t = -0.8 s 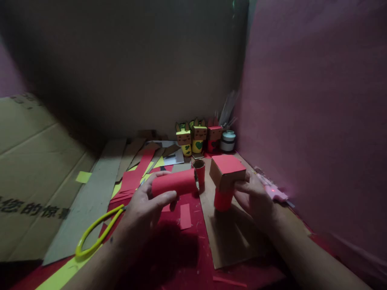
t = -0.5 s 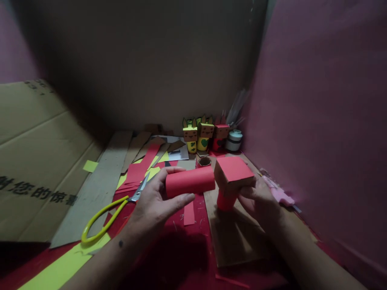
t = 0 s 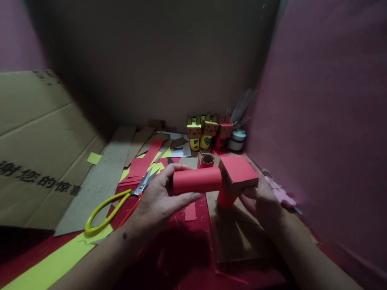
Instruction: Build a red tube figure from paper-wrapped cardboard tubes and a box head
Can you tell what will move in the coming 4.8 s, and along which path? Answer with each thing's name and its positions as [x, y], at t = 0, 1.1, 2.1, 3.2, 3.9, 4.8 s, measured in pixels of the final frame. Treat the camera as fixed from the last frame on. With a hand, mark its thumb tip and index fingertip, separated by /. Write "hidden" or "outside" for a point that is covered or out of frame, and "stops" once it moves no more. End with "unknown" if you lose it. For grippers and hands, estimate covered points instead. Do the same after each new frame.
red paper-wrapped tube: [197, 180] [195, 178] [202, 181] [201, 183] [224, 189] [238, 177]
red cardboard box head with tube body: [237, 176] [238, 177] [236, 177] [235, 178] [253, 175] [259, 166]
left hand: [203, 191]/[192, 173] [201, 191]/[189, 167] [205, 193]/[197, 171] [201, 194]/[200, 178] [214, 214]/[203, 153] unknown
right hand: [241, 190]/[240, 158] [244, 186]/[240, 165] [241, 189]/[238, 169] [240, 190]/[235, 155] [255, 181]/[240, 154] [264, 170]/[239, 162]

